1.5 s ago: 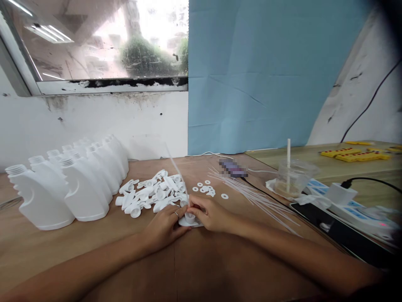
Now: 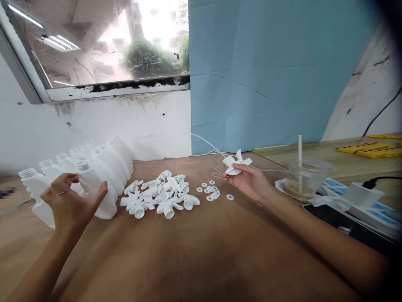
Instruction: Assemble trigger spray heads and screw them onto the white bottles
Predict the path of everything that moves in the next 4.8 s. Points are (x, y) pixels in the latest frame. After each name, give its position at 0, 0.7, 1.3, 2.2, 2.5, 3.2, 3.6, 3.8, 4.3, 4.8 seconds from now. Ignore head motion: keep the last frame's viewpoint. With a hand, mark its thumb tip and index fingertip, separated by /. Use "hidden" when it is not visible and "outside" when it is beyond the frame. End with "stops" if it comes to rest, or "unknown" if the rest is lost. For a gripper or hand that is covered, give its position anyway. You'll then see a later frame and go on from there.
white trigger spray head: (236, 164) (239, 168) (243, 168) (203, 207) (203, 213) (204, 211) (203, 214) (204, 214) (205, 215) (223, 200)
thin translucent dip tube: (207, 142) (205, 174) (208, 174) hidden hidden hidden hidden hidden hidden hidden
white plastic bottle: (99, 191) (128, 208) (128, 208) (145, 224) (146, 225) (145, 226) (146, 226) (146, 225) (147, 226) (172, 222)
left hand: (109, 184)/(78, 173) (151, 208)/(158, 192) (151, 208)/(157, 192) (172, 233)/(175, 218) (174, 233)/(176, 219) (175, 235)/(177, 220) (175, 236)/(178, 221) (175, 235)/(177, 220) (174, 235)/(178, 221) (163, 238)/(162, 199)
right hand: (233, 164)/(232, 163) (241, 167)/(235, 167) (244, 165)/(240, 167) (196, 220)/(197, 204) (194, 215)/(196, 208) (193, 217)/(197, 207) (193, 217)/(198, 207) (193, 220)/(198, 206) (192, 219)/(196, 214) (213, 203)/(209, 188)

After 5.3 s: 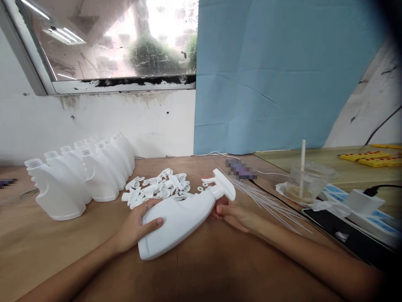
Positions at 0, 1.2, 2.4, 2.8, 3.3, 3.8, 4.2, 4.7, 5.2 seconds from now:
white trigger spray head: (222, 185) (208, 158) (211, 152) (240, 113) (206, 125) stops
white plastic bottle: (175, 224) (191, 230) (205, 201) (213, 160) (204, 150) stops
left hand: (161, 217)/(167, 201) (174, 237)/(174, 214) (206, 258)/(207, 231) (202, 251)/(204, 244) (202, 251)/(205, 244) (202, 251)/(205, 242) (197, 235)/(201, 230) (187, 217)/(195, 203) (188, 219)/(200, 206)
right hand: (220, 203)/(203, 187) (212, 182)/(211, 188) (203, 235)/(212, 186) (209, 174)/(219, 155) (202, 157)/(209, 150) (200, 154)/(210, 146) (206, 168)/(207, 164) (230, 199)/(226, 199) (217, 192)/(218, 193)

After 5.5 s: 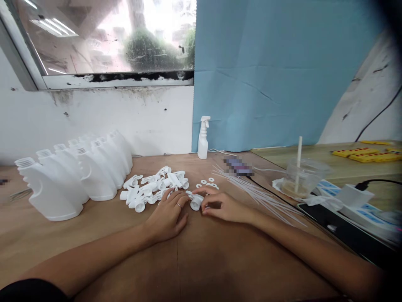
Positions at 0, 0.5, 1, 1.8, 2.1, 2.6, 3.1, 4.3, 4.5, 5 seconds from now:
white trigger spray head: (195, 201) (197, 202) (202, 206) (196, 209) stops
left hand: (186, 215)/(195, 200) (187, 215)/(192, 210) (188, 216)/(198, 212) (188, 211)/(195, 205) (186, 211)/(194, 202) (192, 220)/(197, 207) (193, 219)/(195, 211) (191, 218)/(192, 206) (191, 219)/(191, 202) (191, 218)/(195, 202)
right hand: (203, 210)/(204, 213) (204, 204)/(204, 206) (207, 202)/(208, 201) (204, 208)/(194, 208) (202, 214)/(198, 206) (199, 217)/(195, 208) (199, 216)/(193, 208) (238, 175)/(240, 180) (231, 161)/(232, 166) (206, 192)/(206, 196)

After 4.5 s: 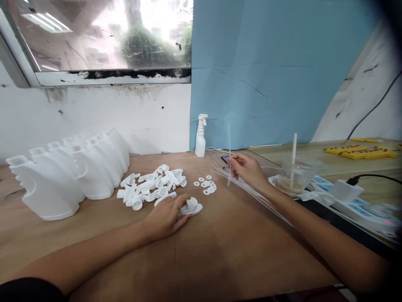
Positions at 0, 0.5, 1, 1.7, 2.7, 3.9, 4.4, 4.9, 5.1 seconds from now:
white trigger spray head: (192, 207) (192, 207) (192, 208) (193, 209) (193, 209) (212, 125) (236, 111) (250, 104) (254, 105)
thin translucent dip tube: (229, 153) (223, 155) (213, 158) (205, 162) (185, 165) (190, 161) (204, 135) (207, 123) (210, 130)
white plastic bottle: (94, 174) (94, 174) (94, 174) (94, 174) (94, 174) hidden hidden (125, 156) (129, 162)
left hand: (188, 215)/(189, 199) (189, 215)/(192, 199) (187, 215)/(195, 205) (188, 217)/(197, 203) (189, 216)/(195, 198) unknown
right hand: (228, 158)/(229, 163) (203, 188)/(203, 192) (209, 182)/(206, 185) (204, 187)/(202, 192) (193, 197)/(197, 204) (210, 133)/(208, 130) (229, 122)/(226, 117) (238, 116)/(240, 109) (246, 116)/(246, 111)

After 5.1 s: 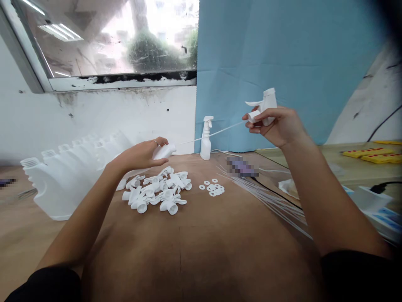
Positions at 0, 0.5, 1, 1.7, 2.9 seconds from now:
white trigger spray head: (264, 107) (237, 120) (202, 150) (202, 149) (206, 144)
thin translucent dip tube: (217, 133) (202, 142) hidden hidden hidden
white plastic bottle: (135, 164) (142, 159) (150, 161) stops
left hand: (166, 161)/(167, 145) (171, 165)/(171, 147) (182, 167)/(182, 151) (184, 166)/(184, 151) (189, 170)/(188, 146)
right hand: (256, 118)/(256, 113) (231, 128)/(230, 126) (192, 155)/(194, 147) (189, 152)/(197, 143) (196, 143)/(202, 139)

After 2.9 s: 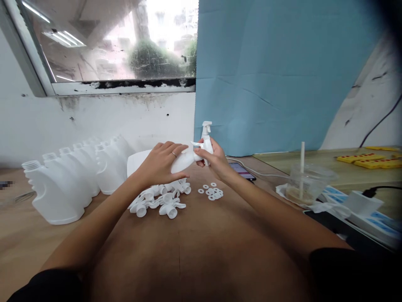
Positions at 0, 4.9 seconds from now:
white trigger spray head: (205, 148) (200, 124)
white plastic bottle: (154, 165) (198, 149)
left hand: (188, 174)/(188, 150) (198, 151)/(195, 151)

